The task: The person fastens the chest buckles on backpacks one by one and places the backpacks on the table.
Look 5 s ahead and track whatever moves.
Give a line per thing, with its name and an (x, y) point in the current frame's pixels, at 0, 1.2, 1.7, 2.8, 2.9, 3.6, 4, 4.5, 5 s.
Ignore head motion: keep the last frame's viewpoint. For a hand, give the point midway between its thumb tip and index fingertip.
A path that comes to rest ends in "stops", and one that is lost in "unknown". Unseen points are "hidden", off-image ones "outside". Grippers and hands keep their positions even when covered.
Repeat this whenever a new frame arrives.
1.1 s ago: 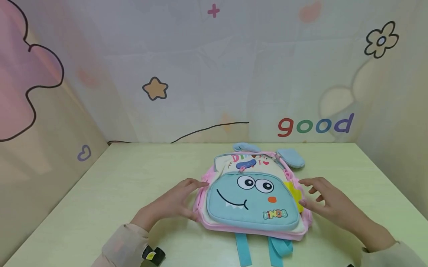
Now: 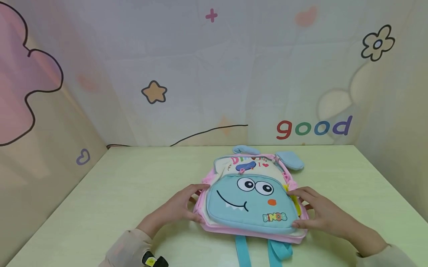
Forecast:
pink and blue cartoon backpack: (252, 197) (248, 191) (245, 190) (237, 198) (237, 198) (244, 198) (251, 202) (259, 203) (265, 202)
left hand: (210, 198) (215, 172) (222, 164) (235, 165) (236, 166) (247, 170) (256, 171) (265, 170) (276, 169)
right hand: (285, 202) (282, 200) (277, 205) (262, 223) (261, 225) (260, 226) (278, 202) (288, 158) (268, 154)

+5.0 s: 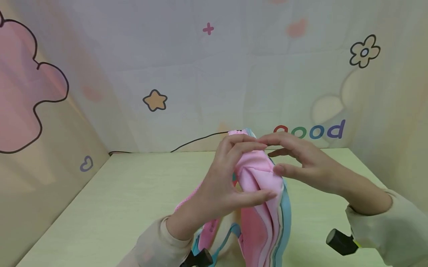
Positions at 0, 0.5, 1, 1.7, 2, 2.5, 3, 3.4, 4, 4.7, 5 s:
pink and blue cartoon backpack: (260, 200) (262, 201) (266, 201) (274, 201) (277, 201) (278, 201) (277, 201) (282, 202) (286, 204) (290, 204) (287, 206)
left hand: (268, 168) (266, 166) (242, 164) (229, 186) (229, 190) (237, 196) (249, 205) (263, 217) (268, 223) (270, 230) (267, 232)
right hand: (261, 155) (263, 157) (272, 158) (286, 157) (290, 157) (293, 157) (289, 157) (292, 159) (302, 164) (320, 175) (322, 180)

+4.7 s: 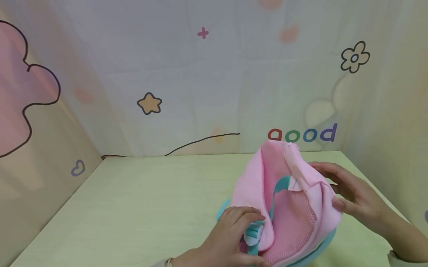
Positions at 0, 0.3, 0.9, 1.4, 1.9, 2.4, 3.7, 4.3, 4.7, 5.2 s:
pink and blue cartoon backpack: (284, 207) (281, 209) (268, 212) (258, 215) (254, 218) stops
left hand: (264, 234) (262, 235) (255, 238) (250, 240) (250, 242) (252, 237) (230, 213) (230, 216) (229, 217) (226, 216)
right hand: (313, 177) (315, 183) (309, 196) (308, 208) (304, 216) (303, 216) (262, 203) (240, 212) (235, 215) (236, 214)

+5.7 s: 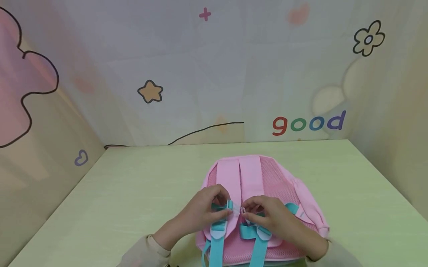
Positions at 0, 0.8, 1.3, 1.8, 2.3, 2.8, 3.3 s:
left hand: (232, 201) (234, 203) (237, 206) (237, 206) (238, 210) (240, 210) (233, 199)
right hand: (242, 206) (242, 208) (242, 211) (243, 210) (243, 210) (242, 211) (250, 197)

